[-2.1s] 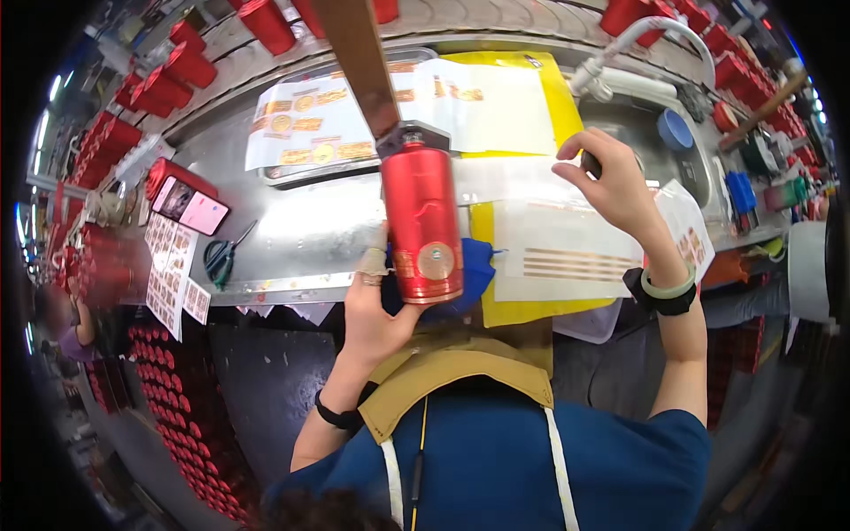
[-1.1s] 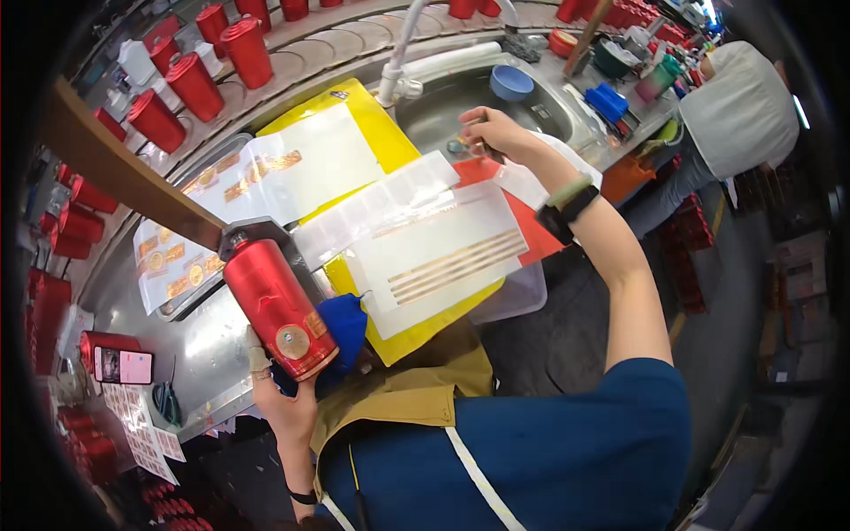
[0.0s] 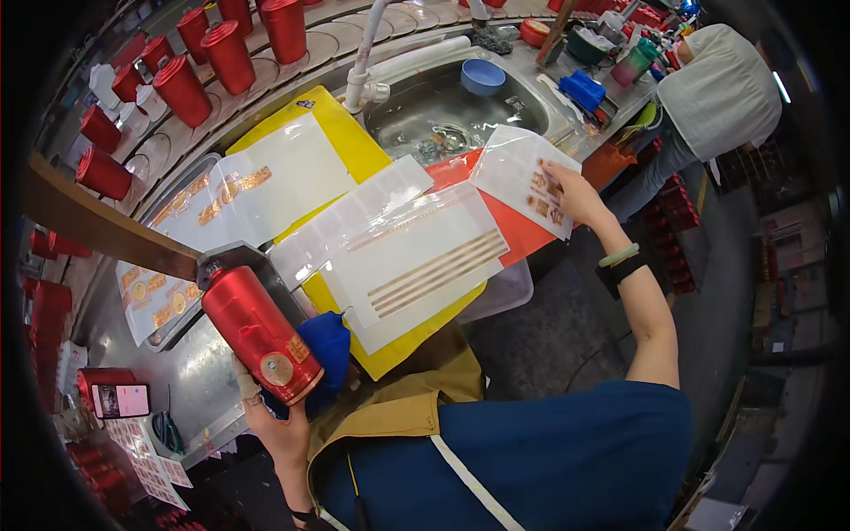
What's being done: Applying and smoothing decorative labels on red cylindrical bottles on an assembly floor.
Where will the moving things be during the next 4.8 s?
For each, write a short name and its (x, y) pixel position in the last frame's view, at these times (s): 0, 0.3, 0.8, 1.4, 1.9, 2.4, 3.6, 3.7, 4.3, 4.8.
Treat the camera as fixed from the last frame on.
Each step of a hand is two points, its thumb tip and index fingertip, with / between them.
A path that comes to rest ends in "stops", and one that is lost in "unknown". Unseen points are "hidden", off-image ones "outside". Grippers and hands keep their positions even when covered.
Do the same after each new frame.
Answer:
dark flat scraper card: hidden hidden hidden (271, 285) (265, 269) stops
left hand: (297, 385)/(240, 357) (294, 380)/(235, 352) (305, 386)/(244, 352) (294, 380)/(216, 327) (269, 334)/(236, 300) stops
right hand: (556, 186)/(545, 167) (568, 161)/(587, 169) (570, 147)/(576, 140) (254, 317)/(243, 301) (239, 296)/(246, 286) (235, 292)/(246, 286) (233, 291)/(242, 283) unknown

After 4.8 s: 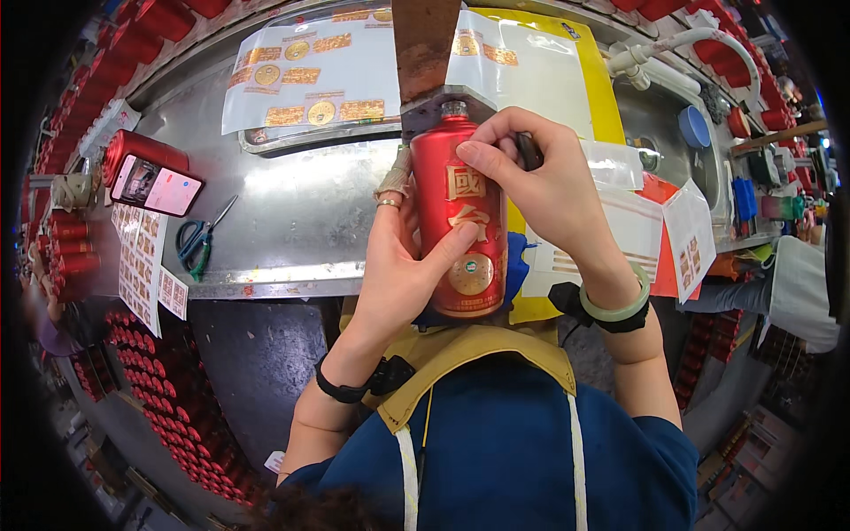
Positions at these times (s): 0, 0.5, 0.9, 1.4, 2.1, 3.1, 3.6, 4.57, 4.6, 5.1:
dark flat scraper card: (529, 150) (529, 150) (529, 150) (536, 166) (535, 171) (535, 174) (532, 148) (540, 142) stops
gold character decal: (466, 195) (466, 196) (466, 195) (467, 198) (468, 201) (468, 200) (468, 198) (468, 193) (466, 192) (448, 189)
left hand: (477, 225)/(433, 161) (476, 224)/(434, 164) (478, 222)/(438, 170) (448, 169)/(423, 125) (446, 163)/(423, 123) (448, 163)/(427, 121) (470, 182)/(426, 122) (412, 152)/(430, 135) (412, 157)/(431, 140) (436, 175)/(439, 148)

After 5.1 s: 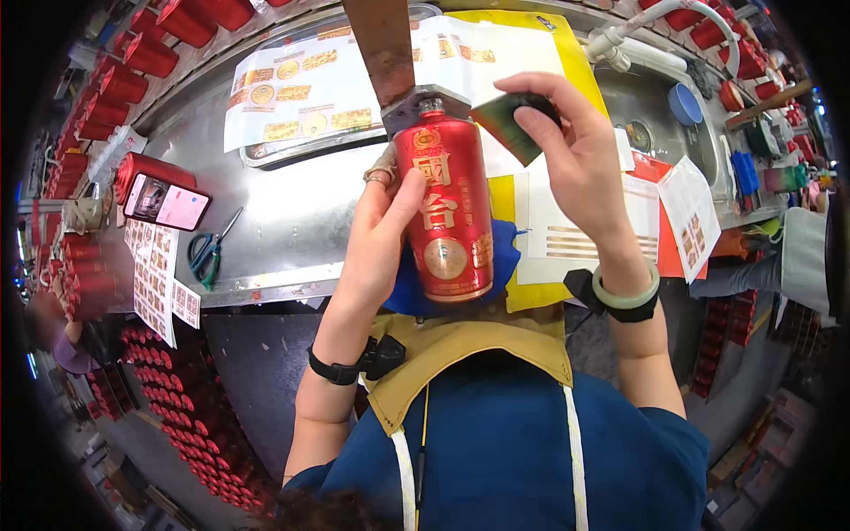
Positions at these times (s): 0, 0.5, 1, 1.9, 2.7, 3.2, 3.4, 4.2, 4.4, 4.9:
red cylindrical bottle: (445, 204) (445, 203) (444, 205) (443, 201) (406, 219) (406, 219) (406, 219) (406, 219) (414, 223) (438, 209)
dark flat scraper card: (515, 123) (522, 147) (490, 115) hidden (547, 99) (576, 105) (562, 108) (496, 134) (479, 142) (439, 161)
gold character decal: (434, 183) (430, 181) (447, 177) (448, 180) (455, 175) (459, 172) (459, 172) (442, 179) (436, 182) (435, 189)
left hand: (416, 168)/(422, 145) (477, 210)/(420, 148) (429, 187)/(397, 144) (369, 214)/(406, 174) (496, 271)/(438, 136) unknown
right hand: (527, 114)/(505, 90) (532, 151)/(512, 117) (506, 123)/(488, 88) (462, 283)/(443, 287) (561, 107)/(554, 85) (590, 118)/(588, 85) (569, 114)/(564, 79) (450, 265)/(425, 247) (439, 109)/(413, 90) (464, 175)/(442, 170)

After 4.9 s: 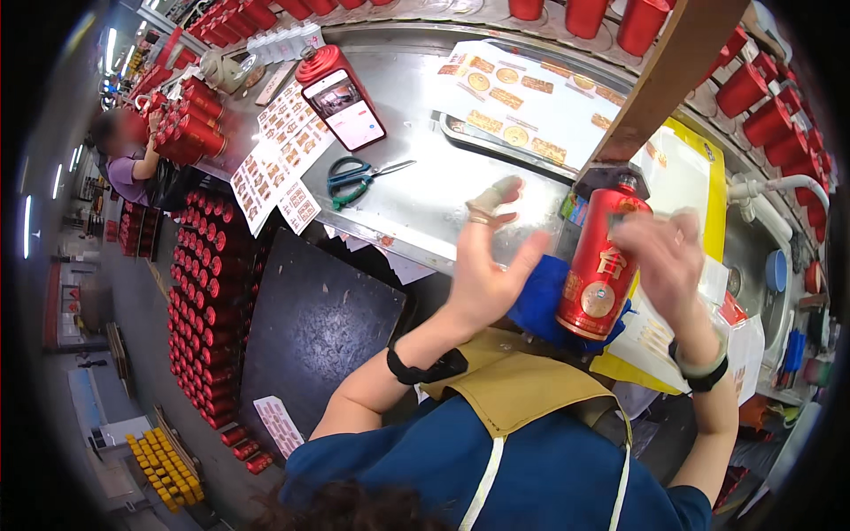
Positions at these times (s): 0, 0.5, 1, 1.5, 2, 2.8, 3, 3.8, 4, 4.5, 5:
dark flat scraper card: (620, 226) (686, 284) (679, 285) (685, 268) (711, 238) (601, 262) (630, 208) (628, 224) (633, 222) (647, 217) (636, 190)
gold character decal: (615, 250) (615, 250) (615, 250) (615, 250) (616, 243) (637, 231) (627, 248) (616, 243) (616, 241) (606, 237) (614, 240)
left hand: (541, 237)/(514, 181) (363, 151)/(316, 147) (372, 136)/(323, 137) (390, 156)/(317, 141) (575, 350)/(577, 245) (591, 333)/(584, 255) (583, 333)/(575, 250) (590, 333)/(588, 247) (588, 325)/(583, 235) (584, 323)/(584, 241) (586, 321)/(575, 239)
right hand: (630, 245)/(621, 234) (685, 284)/(700, 270) (679, 287)/(692, 274) (686, 269)/(699, 255) (710, 243)/(724, 225) (614, 270)/(615, 247) (647, 229)/(636, 212) (641, 238)/(637, 228) (609, 298)/(604, 290) (649, 225)/(648, 210) (653, 218)/(650, 203)

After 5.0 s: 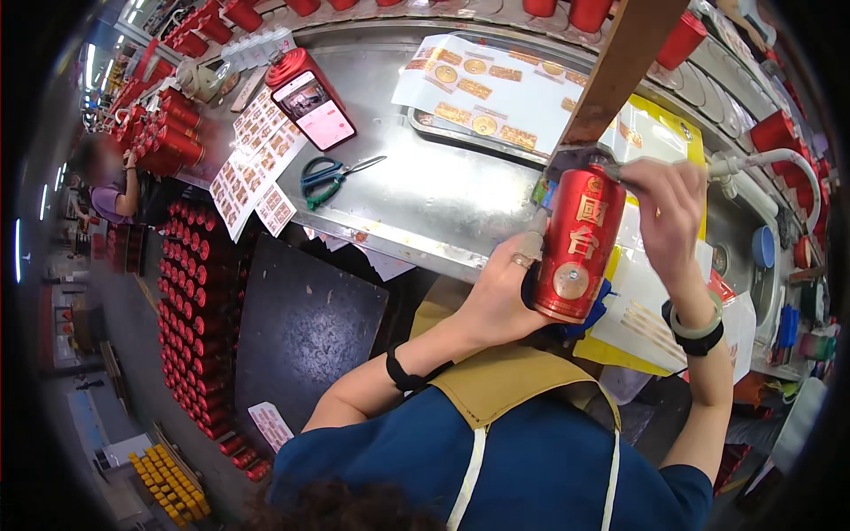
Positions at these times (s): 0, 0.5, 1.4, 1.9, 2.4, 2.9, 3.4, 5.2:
dark flat scraper card: (610, 170) (654, 153) (643, 252) (628, 242) (627, 249) (625, 252) (629, 248) (683, 209)
left hand: (566, 305)/(550, 222) (564, 304)/(556, 224) (570, 206)/(570, 192) (570, 212)/(564, 190) (579, 246)/(562, 189) (603, 208)/(568, 167) (591, 171)/(580, 165) (480, 229)/(422, 161)
right hand: (629, 197)/(624, 182) (656, 157)/(663, 141) (620, 234)/(630, 206) (598, 232)/(613, 197) (590, 254)/(614, 198) (586, 256)/(613, 202) (590, 255)/(611, 202) (686, 213)/(694, 194)

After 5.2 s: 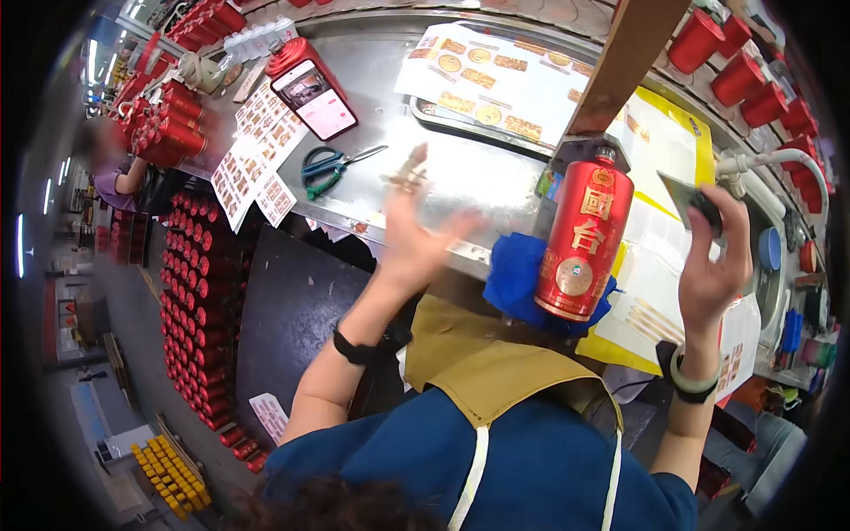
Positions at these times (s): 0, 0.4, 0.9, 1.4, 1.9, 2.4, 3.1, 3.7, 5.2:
dark flat scraper card: (692, 204) (701, 264) (672, 241) (631, 236) (583, 231) (654, 251) (684, 269) (678, 272) (673, 272)
left hand: (481, 221)/(422, 150) (339, 129)/(294, 130) (351, 126)/(289, 113) (483, 194)/(442, 140) (525, 265)/(496, 177) (336, 134)/(291, 135) (348, 126)/(313, 128) (347, 123)/(315, 129) (342, 118)/(316, 125)
right hand: (695, 208)/(704, 189) (702, 268)/(720, 250) (672, 246)/(689, 226) (615, 237)/(606, 227) (606, 246)/(597, 223) (646, 253)/(654, 225) (693, 268)/(701, 243) (686, 269)/(694, 244) (683, 269)/(690, 244)

